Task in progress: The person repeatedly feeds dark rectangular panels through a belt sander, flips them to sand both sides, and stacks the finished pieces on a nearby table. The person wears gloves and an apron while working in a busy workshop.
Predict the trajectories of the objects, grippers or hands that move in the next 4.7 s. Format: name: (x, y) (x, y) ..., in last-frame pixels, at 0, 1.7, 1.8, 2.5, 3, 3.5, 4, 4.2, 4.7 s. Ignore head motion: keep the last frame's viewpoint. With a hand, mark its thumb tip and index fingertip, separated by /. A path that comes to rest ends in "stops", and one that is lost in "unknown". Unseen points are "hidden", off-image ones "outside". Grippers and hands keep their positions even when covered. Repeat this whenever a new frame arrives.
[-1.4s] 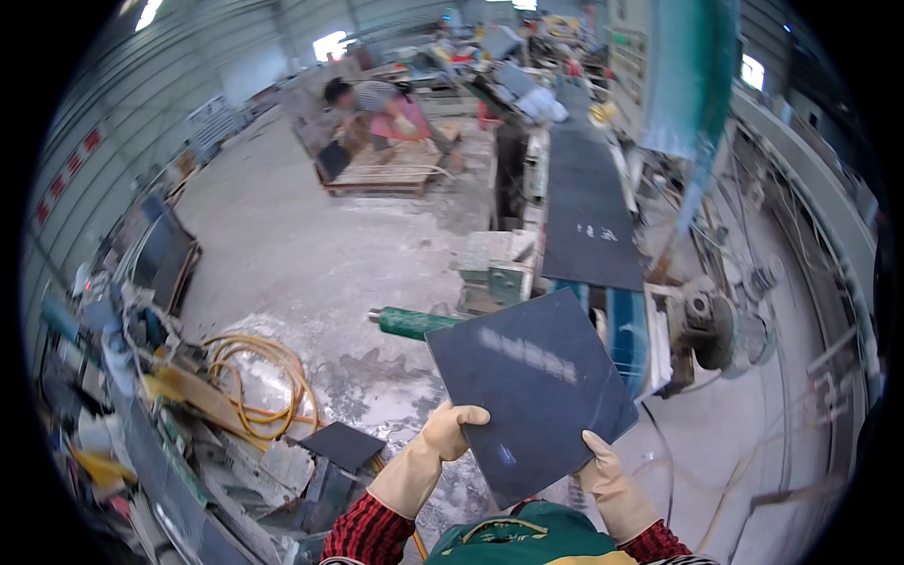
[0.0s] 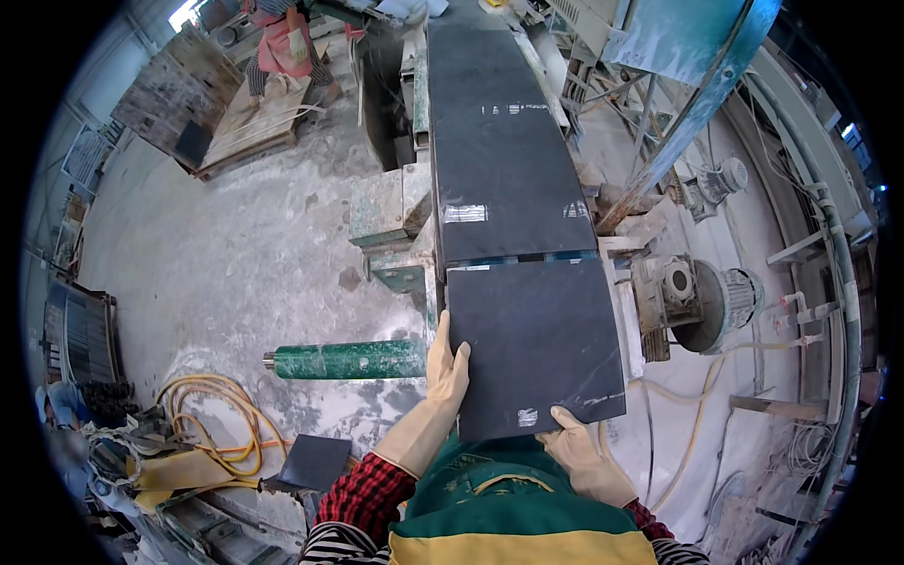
dark square stone panel: (537, 346) (577, 541) (578, 531) outside stops
left hand: (464, 346)/(444, 313) (306, 521)/(301, 515) (306, 533)/(301, 527) outside outside outside outside outside outside
right hand: (554, 410)/(544, 406) (519, 359)/(491, 371) (515, 357)/(486, 371) (590, 356)/(564, 357) (487, 419)/(468, 421) (403, 449)/(393, 453) (443, 431)/(430, 437) (438, 436)/(425, 441) (422, 441)/(413, 446)

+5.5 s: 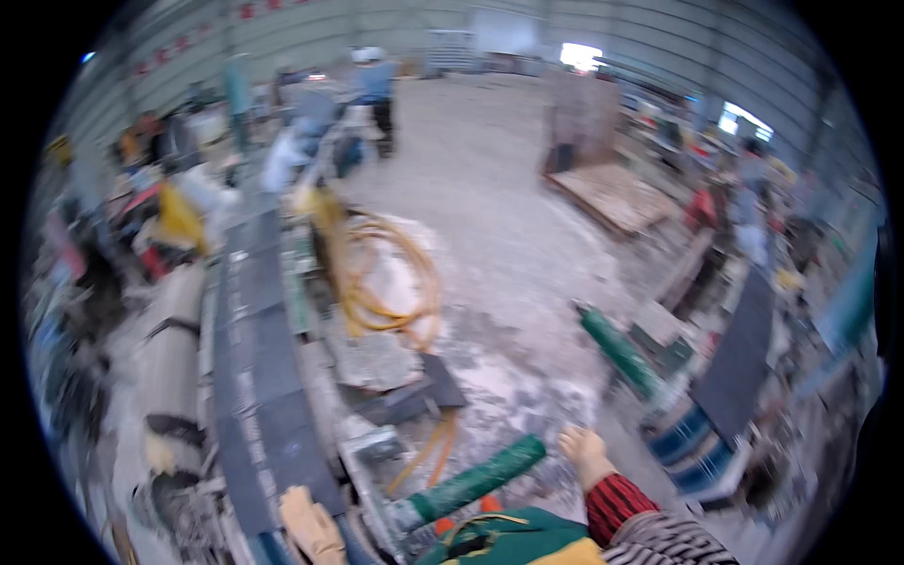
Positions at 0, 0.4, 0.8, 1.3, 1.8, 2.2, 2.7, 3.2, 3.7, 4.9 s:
dark square stone panel: (277, 466) (277, 466) (277, 466) (277, 466) (277, 466) (277, 466) (277, 466) (292, 505) (259, 480) (263, 515)
left hand: (320, 507)/(305, 491) (324, 508)/(306, 492) (325, 510)/(309, 494) (328, 514)/(311, 498) (329, 520)/(313, 504) (332, 524)/(316, 508) (334, 525)/(318, 508) (300, 552)/(308, 554) (237, 528)/(254, 543) outside/(261, 537)
right hand: (585, 426)/(567, 427) (589, 417)/(568, 420) (586, 404)/(565, 409) (580, 404)/(559, 408) (584, 404)/(564, 406) (584, 406)/(563, 409) (582, 409)/(563, 413) (606, 430)/(587, 433) (629, 453)/(611, 455) (494, 435)/(474, 442)

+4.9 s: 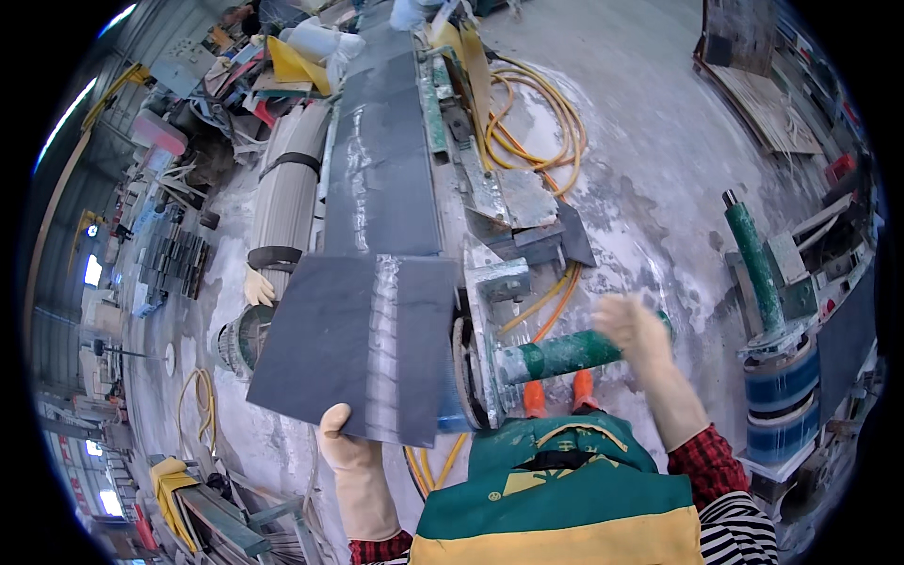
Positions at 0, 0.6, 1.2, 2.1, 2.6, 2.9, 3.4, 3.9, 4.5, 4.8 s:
dark square stone panel: (359, 346) (674, 261) (831, 384) (811, 407) (818, 397) (824, 392) (824, 391) (832, 390) (837, 389) (839, 385)
left hand: (345, 408)/(349, 372) (641, 370)/(645, 354) (772, 417)/(773, 408) (785, 368)/(778, 379) (790, 355)/(779, 358) (795, 350)/(781, 355) (799, 352)/(783, 346) (782, 391)/(804, 378) (781, 391)/(796, 403) (782, 389)/(798, 401)
right hand: (637, 295)/(612, 298) (705, 311)/(669, 303) (784, 429)/(774, 399) (747, 460)/(749, 453) (763, 445)/(761, 441) (771, 438)/(771, 438) (766, 436)/(765, 435) (770, 429)/(766, 425) (747, 457)/(749, 442) (726, 501)/(719, 492)

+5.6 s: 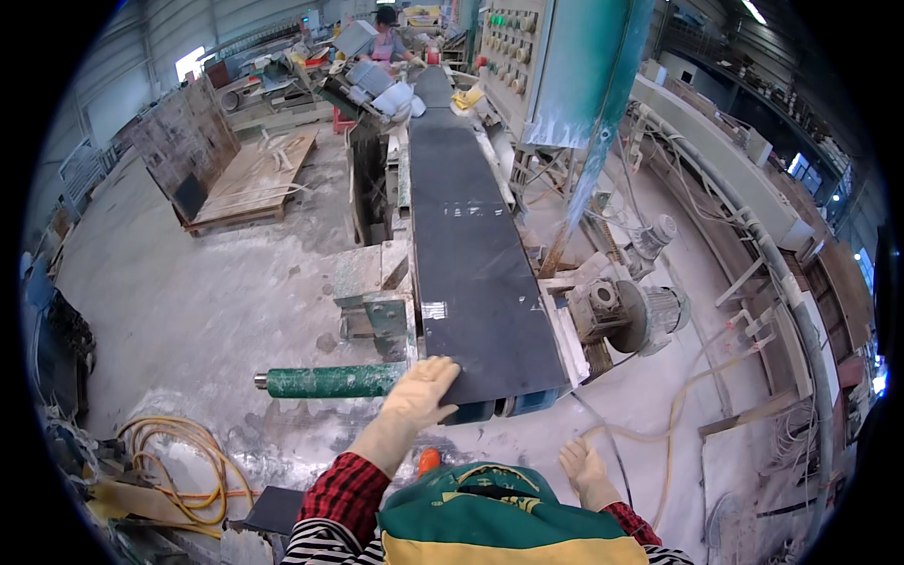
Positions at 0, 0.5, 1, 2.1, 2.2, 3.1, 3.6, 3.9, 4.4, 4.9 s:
dark square stone panel: (490, 346) (443, 393) stops
left hand: (450, 404)/(452, 366) (273, 551)/(240, 542) outside outside outside outside outside outside outside outside
right hand: (587, 438)/(576, 438) (532, 425)/(524, 427) (492, 434)/(484, 436) (357, 493)/(354, 497) (357, 486)/(354, 490) (359, 479)/(352, 490) (355, 491)/(360, 502) (354, 485)/(349, 493) (333, 558)/(327, 559) outside

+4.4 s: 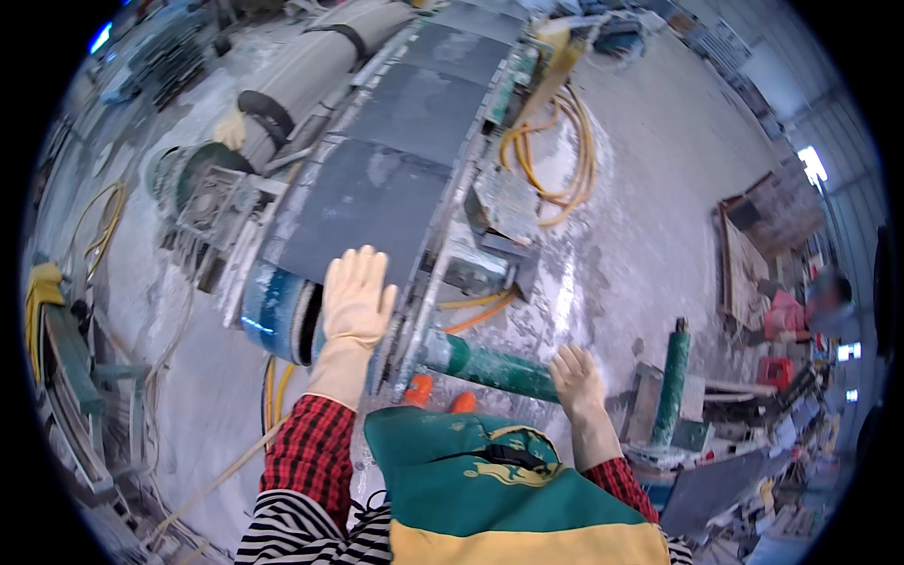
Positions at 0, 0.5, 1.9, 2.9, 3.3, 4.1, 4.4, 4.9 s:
dark square stone panel: (360, 212) (360, 212) (360, 212) (341, 246) (335, 241) (483, 290) (611, 402) (631, 517)
left hand: (391, 288)/(381, 255) (386, 294)/(377, 261) (378, 312)/(372, 279) (293, 307)/(301, 309) (299, 268)/(323, 258) (431, 340)/(467, 299) (611, 390)/(614, 386) (650, 477)/(649, 476)
right hand: (584, 362)/(571, 346) (563, 356)/(546, 340) (561, 360)/(542, 347) (566, 382)/(550, 371) (562, 384)/(547, 372) (596, 366)/(573, 341) (618, 478)/(616, 458) (607, 545)/(611, 533)

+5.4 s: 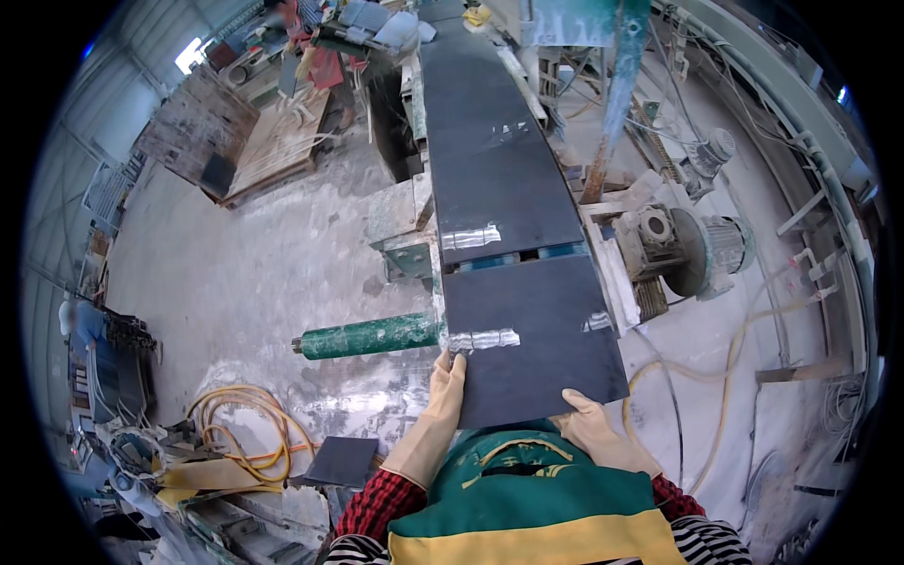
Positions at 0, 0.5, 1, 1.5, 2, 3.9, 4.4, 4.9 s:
dark square stone panel: (531, 340) (522, 315) (520, 311) (502, 300) (507, 335) (394, 522) (383, 554) (383, 554)
left hand: (461, 355)/(466, 344) (463, 343)/(463, 328) (461, 342)/(458, 327) (466, 333)/(453, 313) (325, 484)/(330, 483) outside outside outside
right hand: (566, 393)/(553, 385) (568, 380)/(556, 370) (565, 381)/(560, 374) (568, 364)/(564, 356) (562, 347)/(553, 345) (535, 325)/(523, 321) (548, 337)/(532, 331) (444, 365)/(440, 368)

